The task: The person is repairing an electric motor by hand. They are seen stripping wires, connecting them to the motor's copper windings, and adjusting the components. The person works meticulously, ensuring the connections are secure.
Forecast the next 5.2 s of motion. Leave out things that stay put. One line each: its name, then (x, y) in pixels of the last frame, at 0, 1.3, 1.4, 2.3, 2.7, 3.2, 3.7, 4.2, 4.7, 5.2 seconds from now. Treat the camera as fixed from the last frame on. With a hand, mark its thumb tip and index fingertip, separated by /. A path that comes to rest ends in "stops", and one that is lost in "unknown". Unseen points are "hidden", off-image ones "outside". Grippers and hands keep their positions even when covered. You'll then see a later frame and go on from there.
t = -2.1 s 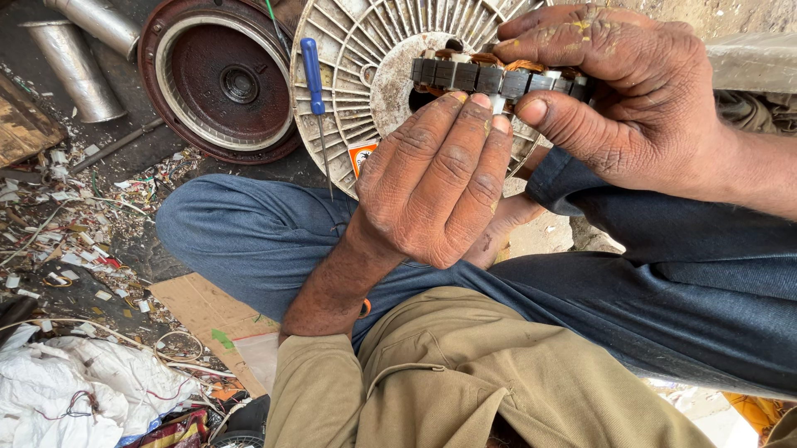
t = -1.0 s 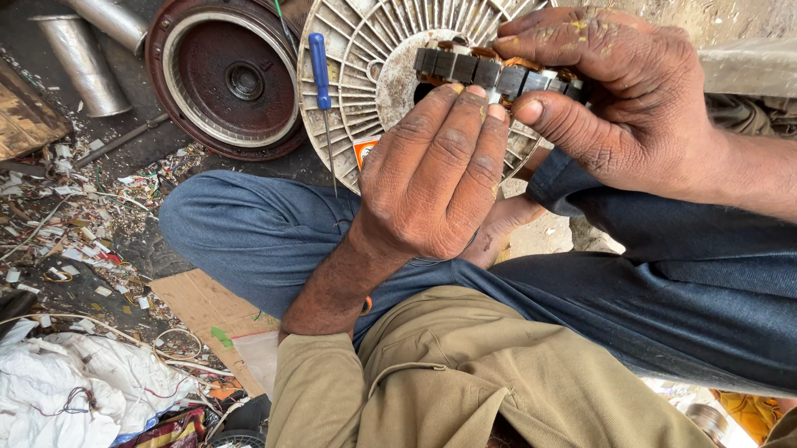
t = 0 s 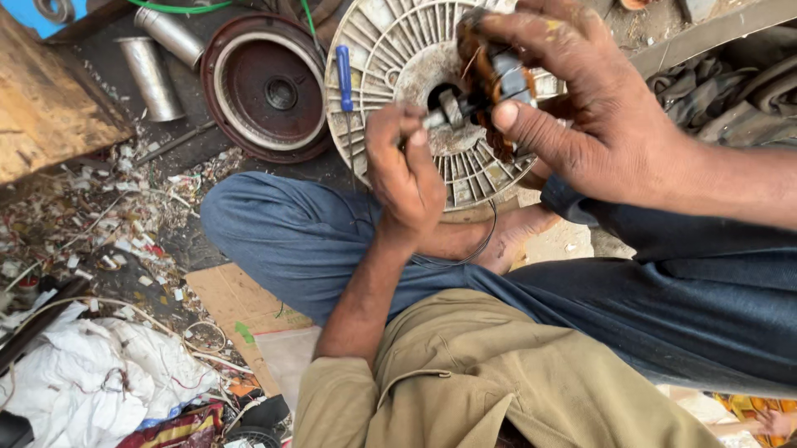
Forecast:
motor stator with copper windings and shaft: (498, 90) (453, 93) (460, 96) (466, 91) (466, 90) (467, 90) stops
small white insulation strip: hidden (422, 109) (422, 102) (449, 95) (449, 92) (449, 84) (448, 79) (453, 78) (459, 91) (458, 82)
left hand: (418, 128)/(403, 111) (416, 129)/(406, 118) (418, 116)/(411, 101) (445, 126)/(444, 98) (452, 113)/(449, 97) (463, 129)/(452, 85) (488, 125)/(452, 86) (482, 133)/(458, 78) (448, 89)/(441, 54) (457, 90)/(452, 64)
right hand: (505, 130)/(501, 23) (479, 123)/(478, 66) (486, 129)/(486, 68) (506, 142)/(479, 65) (507, 144)/(476, 67) (508, 148)/(475, 69) (506, 142)/(471, 62) stops

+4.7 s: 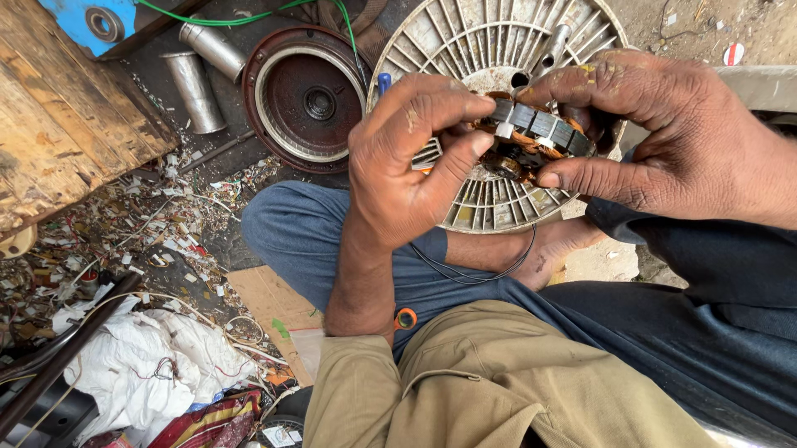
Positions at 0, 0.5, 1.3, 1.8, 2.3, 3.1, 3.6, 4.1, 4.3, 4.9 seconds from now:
small white insulation strip: (504, 129) (504, 126) hidden hidden (502, 128) (505, 124) (507, 121) (509, 113) (509, 112) hidden
left hand: (492, 134)/(487, 103) (502, 133)/(498, 110) (511, 113)/(503, 96) (489, 135)/(487, 119) (497, 130)/(496, 106) (510, 120)/(495, 112) (498, 124)/(492, 106) (505, 118)/(498, 102) (507, 115)/(496, 106) (479, 130)/(510, 114)
right hand: (557, 186)/(529, 99) (554, 187)/(524, 97) (549, 181)/(524, 92) (550, 190)/(523, 97) (554, 191)/(527, 98) (555, 195)/(531, 99) (554, 197)/(537, 100) (554, 197)/(537, 94) (551, 199)/(533, 91) (559, 189)/(543, 86)

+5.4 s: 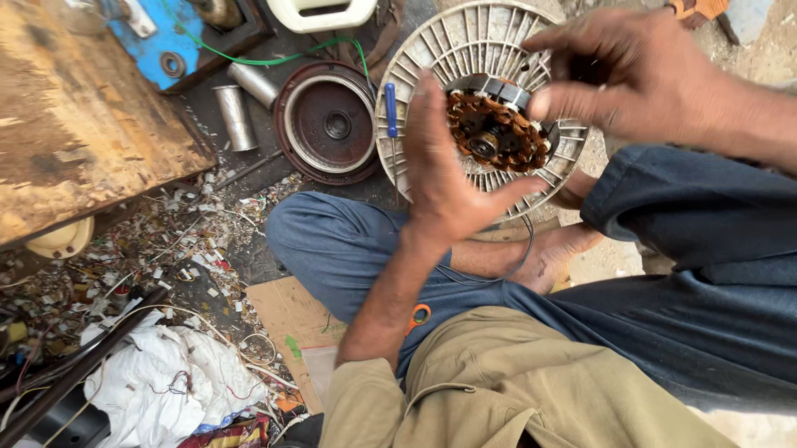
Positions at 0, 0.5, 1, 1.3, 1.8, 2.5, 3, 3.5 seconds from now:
motor stator with copper windings and shaft: (498, 121) (495, 135) (503, 132) (484, 137) (482, 139) (460, 152) stops
left hand: (535, 177)/(435, 87) (554, 180)/(453, 135) (496, 251)/(383, 205) (361, 189)/(298, 176) (368, 178)/(320, 162) (361, 171)/(320, 156) stops
right hand: (544, 114)/(536, 51) (558, 60)/(548, 88) (518, 173)/(537, 144) (508, 167)/(521, 139) (508, 175)/(506, 134) (556, 193)/(534, 156) (548, 188)/(525, 168) (544, 177)/(528, 170)

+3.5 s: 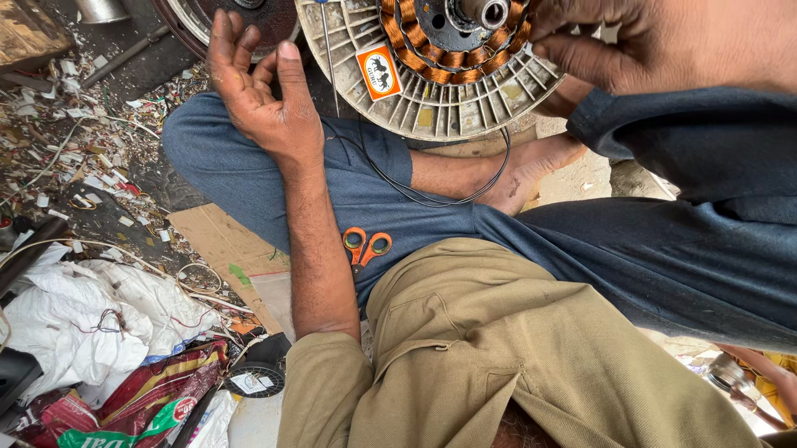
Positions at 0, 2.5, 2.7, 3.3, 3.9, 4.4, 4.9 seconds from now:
thin black wire sleeve: (443, 204) (397, 188) (481, 109) (453, 218) (445, 205) (482, 170) (366, 105)
left hand: (285, 52)/(223, 27) (507, 179)/(475, 143) (513, 142)/(502, 121) (368, 318)/(329, 283) (398, 214)/(403, 196) (404, 191)/(402, 170) (332, 147)/(327, 125)
right hand: (551, 57)/(529, 47) (630, 138)/(614, 69) (638, 251)/(638, 184) (470, 265)/(459, 254) (447, 265)/(441, 228) (498, 154)/(496, 137) (530, 123)/(520, 111)

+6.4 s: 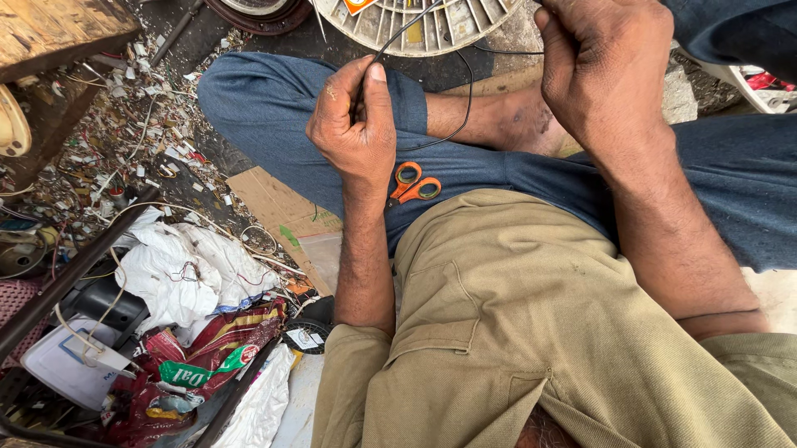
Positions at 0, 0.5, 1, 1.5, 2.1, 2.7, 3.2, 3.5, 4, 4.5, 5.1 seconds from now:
thin black wire sleeve: (406, 26) (402, 22) (407, 17) (400, 17) (404, 16) (384, 6) (383, 9) (384, 15) (393, 17) stops
left hand: (375, 68)/(367, 60) (371, 68)/(364, 59) (370, 68)/(363, 59) (364, 67)/(357, 58) (369, 61)/(363, 54) (358, 53)/(353, 47) (357, 55)/(352, 47) (361, 56)/(354, 49) stops
right hand: (550, 11)/(538, 15) (559, 10)/(545, 11) (564, 6)/outside (572, 8)/outside (568, 11)/outside (566, 8)/outside (565, 9)/outside (565, 6)/outside (564, 7)/outside (546, 17)/outside (550, 2)/(537, 14)

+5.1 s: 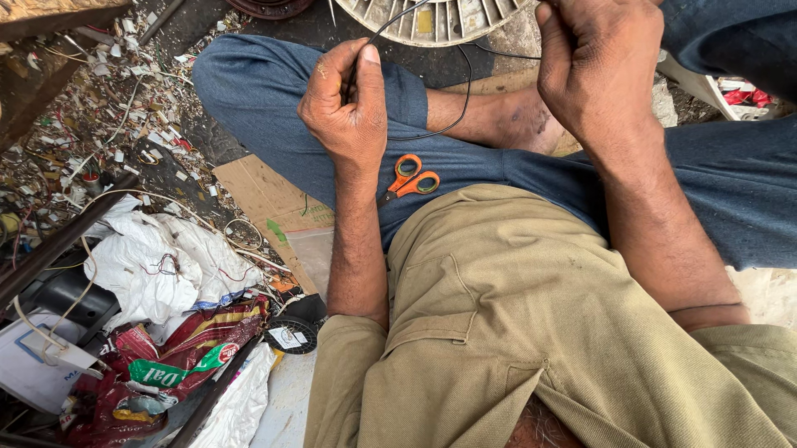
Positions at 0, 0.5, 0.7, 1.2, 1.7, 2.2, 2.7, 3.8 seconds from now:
thin black wire sleeve: (401, 15) (396, 18) (397, 11) (406, 4) (486, 73) (533, 50) (452, 41) (359, 186)
left hand: (368, 53)/(362, 45) (370, 53)/(365, 44) (363, 50)/(357, 41) (368, 50)/(362, 41) (488, 96)/(482, 85) (471, 119)/(455, 83) (276, 88)/(273, 47) (244, 165)/(235, 149)
right hand: (556, 14)/(543, 24) (564, 4)/(559, 33) (566, 3)/(560, 24) (582, 2)/outside (515, 56)/(500, 42) (531, 67)/(521, 65) (465, 84)/(453, 88) (455, 119)/(440, 73)

